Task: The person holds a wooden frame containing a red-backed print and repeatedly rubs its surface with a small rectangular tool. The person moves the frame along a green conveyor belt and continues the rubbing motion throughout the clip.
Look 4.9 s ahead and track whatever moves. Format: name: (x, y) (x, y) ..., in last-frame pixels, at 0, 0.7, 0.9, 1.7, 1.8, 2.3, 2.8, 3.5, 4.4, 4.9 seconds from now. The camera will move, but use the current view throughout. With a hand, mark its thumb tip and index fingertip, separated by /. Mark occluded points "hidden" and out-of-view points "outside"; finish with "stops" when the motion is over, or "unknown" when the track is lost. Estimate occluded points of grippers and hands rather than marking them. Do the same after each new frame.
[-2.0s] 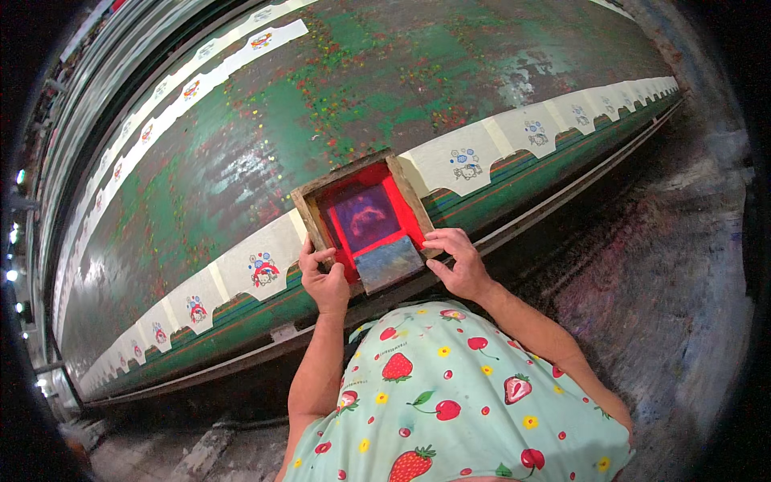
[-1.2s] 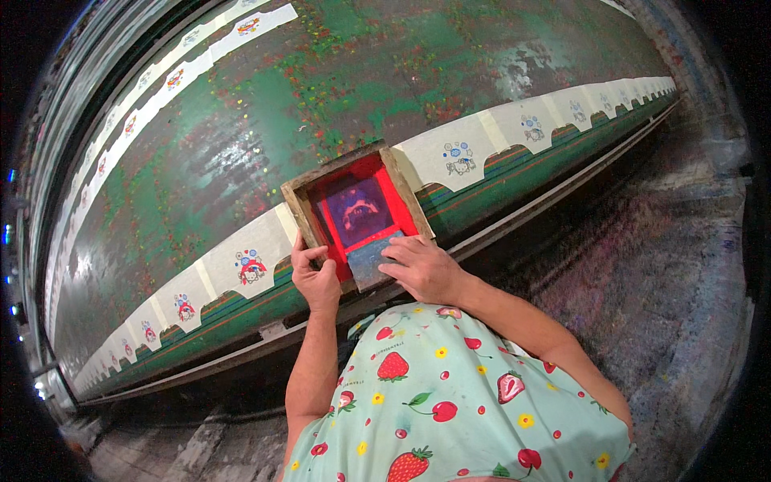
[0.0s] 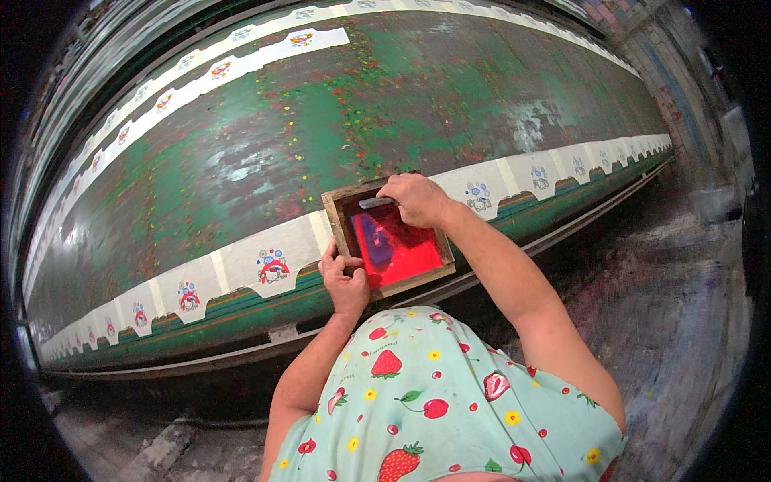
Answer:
wooden screen-printing frame with red ink: (388, 239) (386, 233) (387, 233) (441, 212) (456, 206) (474, 203) (464, 204) stops
small blue-gray rectangular squeegee: (383, 201) (400, 271) (401, 276) (459, 254) (473, 249) (487, 242) (497, 237) (491, 235) (481, 213) (488, 240)
left hand: (356, 269)/(358, 262) (355, 270)/(357, 262) (355, 270)/(357, 261) (408, 249)/(411, 240) (423, 244)/(426, 235) (435, 237)/(436, 228) (436, 237)/(438, 229) (440, 232)/(441, 224) (434, 231)/(431, 221) (439, 229)/(438, 221)
right hand: (399, 203)/(383, 197) (412, 284)/(400, 272) (414, 292)/(402, 278) (488, 258)/(491, 238) (500, 252)/(504, 233) (517, 247)/(520, 229) (511, 257)/(511, 240) (504, 237)/(494, 233) (491, 222)/(480, 213) (497, 254)/(489, 243)

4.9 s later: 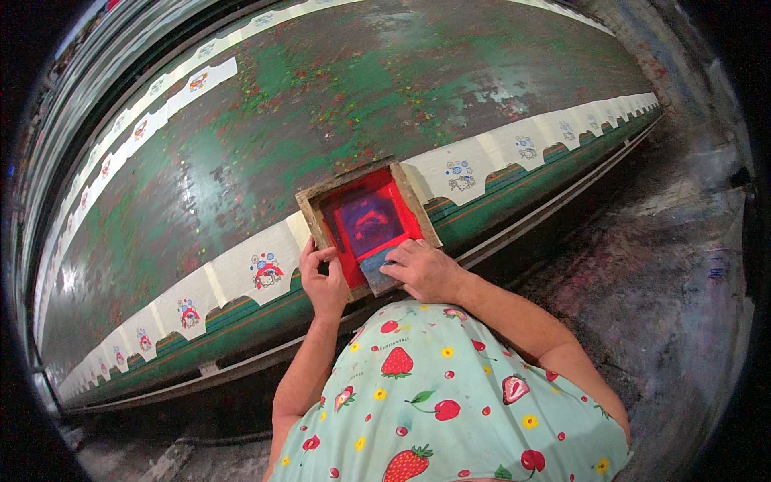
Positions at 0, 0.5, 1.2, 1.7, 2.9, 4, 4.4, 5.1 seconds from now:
wooden screen-printing frame with red ink: (367, 225) (382, 216) (456, 183) (456, 182) (456, 188) (461, 178) (509, 158) (522, 155)
small blue-gray rectangular squeegee: (387, 268) (410, 256) (485, 217) (490, 213) (455, 158) (491, 215) (535, 189) (547, 184)
left hand: (334, 258)/(331, 250) (350, 259)/(348, 247) (422, 223)/(420, 212) (422, 224)/(420, 213) (419, 214)/(414, 200) (429, 219)/(428, 204) (482, 192)/(484, 179) (493, 186)/(492, 176)
right hand: (401, 282)/(388, 270) (443, 254)/(442, 235) (511, 224)/(511, 205) (507, 232)/(504, 215) (468, 156)/(453, 153) (514, 214)/(513, 197) (552, 197)/(552, 181) (565, 193)/(566, 177)

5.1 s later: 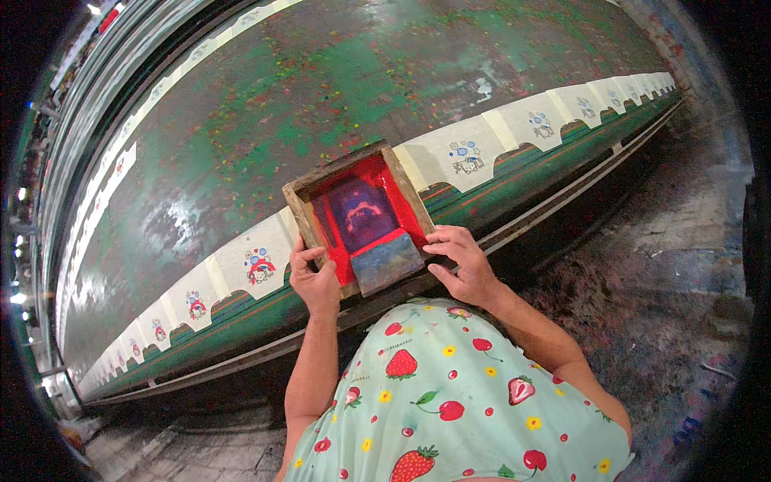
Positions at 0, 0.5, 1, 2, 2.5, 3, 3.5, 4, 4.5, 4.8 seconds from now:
wooden screen-printing frame with red ink: (360, 218) (363, 216) (368, 218) (364, 216) (402, 190) (463, 165) (462, 165) (455, 169) (464, 170) (465, 170)
small blue-gray rectangular squeegee: (387, 264) (381, 263) (355, 194) (382, 263) (435, 237) (495, 205) (496, 205) (491, 205) (465, 148) (464, 151)
left hand: (328, 260)/(321, 250) (332, 259)/(328, 249) (330, 250)/(326, 243) (332, 255)/(328, 246) (368, 238)/(365, 228) (426, 210)/(423, 199) (423, 211)/(420, 202) (426, 211)/(423, 201) (426, 202)/(423, 187) (427, 200)/(427, 190)
right hand: (431, 271)/(428, 250) (400, 277)/(385, 262) (383, 190)/(363, 188) (403, 282)/(388, 265) (472, 237)/(471, 217) (528, 207)/(527, 187) (530, 209)/(529, 189) (508, 215)/(497, 205) (486, 146)/(470, 143) (484, 156)/(468, 149)

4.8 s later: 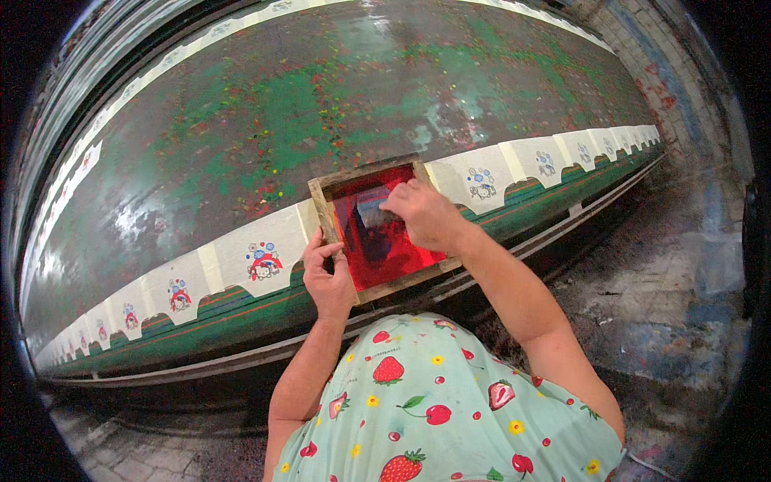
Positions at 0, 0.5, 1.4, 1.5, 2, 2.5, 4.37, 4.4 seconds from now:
wooden screen-printing frame with red ink: (384, 228) (382, 226) (474, 190) (477, 190) (475, 191) (462, 195) (480, 191) (483, 190)
small blue-gray rectangular squeegee: (382, 210) (398, 271) (499, 232) (503, 232) (503, 231) (500, 231) stops
left hand: (340, 256)/(339, 246) (343, 259)/(337, 243) (437, 228)/(439, 216) (439, 228)/(441, 216) (431, 231)/(431, 219) (434, 232)/(435, 223) (443, 231)/(444, 213) (446, 230)/(447, 213)
right hand: (405, 216)/(388, 207) (414, 285)/(400, 270) (524, 233)/(527, 216) (529, 232)/(530, 216) (531, 234)/(532, 217) (517, 244)/(509, 232) (527, 233)/(528, 215) (532, 227)/(534, 210)

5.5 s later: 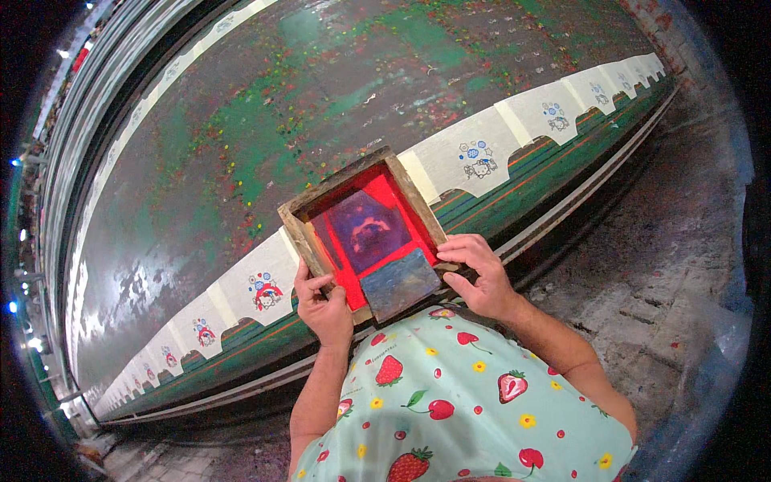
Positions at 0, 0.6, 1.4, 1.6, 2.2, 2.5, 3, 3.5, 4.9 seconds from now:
wooden screen-printing frame with red ink: (364, 233) (366, 232) (375, 234) (376, 232) (374, 236) (365, 235) (449, 182) (475, 169) (472, 172)
small blue-gray rectangular squeegee: (400, 284) (394, 284) (359, 204) (365, 208) (398, 286) (398, 287) (487, 232) (510, 216) (492, 172)
left hand: (337, 287)/(329, 278) (339, 287)/(334, 278) (351, 281)/(349, 273) (352, 280)/(352, 274) (351, 281)/(349, 270) (342, 284)/(337, 272) (417, 237)/(415, 224) (440, 223)/(437, 211) (444, 219)/(440, 203)
right hand: (446, 278)/(442, 256) (427, 299)/(414, 291) (392, 199)/(366, 196) (393, 206)/(369, 200) (418, 300)/(401, 287) (431, 281)/(425, 260) (520, 219)/(520, 200) (543, 208)/(542, 188) (512, 171)/(497, 168)

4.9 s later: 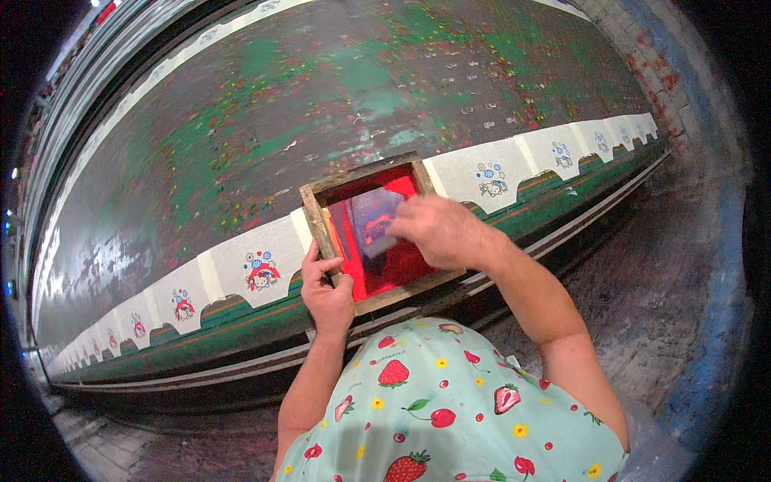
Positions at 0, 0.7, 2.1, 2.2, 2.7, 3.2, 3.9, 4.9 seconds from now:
wooden screen-printing frame with red ink: (381, 231) (381, 235) (488, 186) (489, 187) (486, 187) (476, 192) (486, 195) (474, 186)
small blue-gray rectangular squeegee: (388, 239) (377, 226) (519, 229) (521, 229) (519, 229) (513, 228) (483, 151) (520, 228)
left hand: (344, 274)/(340, 259) (342, 267)/(335, 254) (453, 231)/(454, 218) (454, 232)/(453, 219) (444, 236)/(444, 224) (449, 234)/(448, 224) (455, 230)/(460, 222) (448, 231)/(450, 220)
right hand: (415, 239)/(398, 233) (400, 228)/(386, 222) (541, 232)/(543, 212) (542, 232)/(545, 212) (543, 236)/(546, 216) (521, 243)/(511, 231) (499, 151)/(485, 143) (531, 246)/(530, 223)

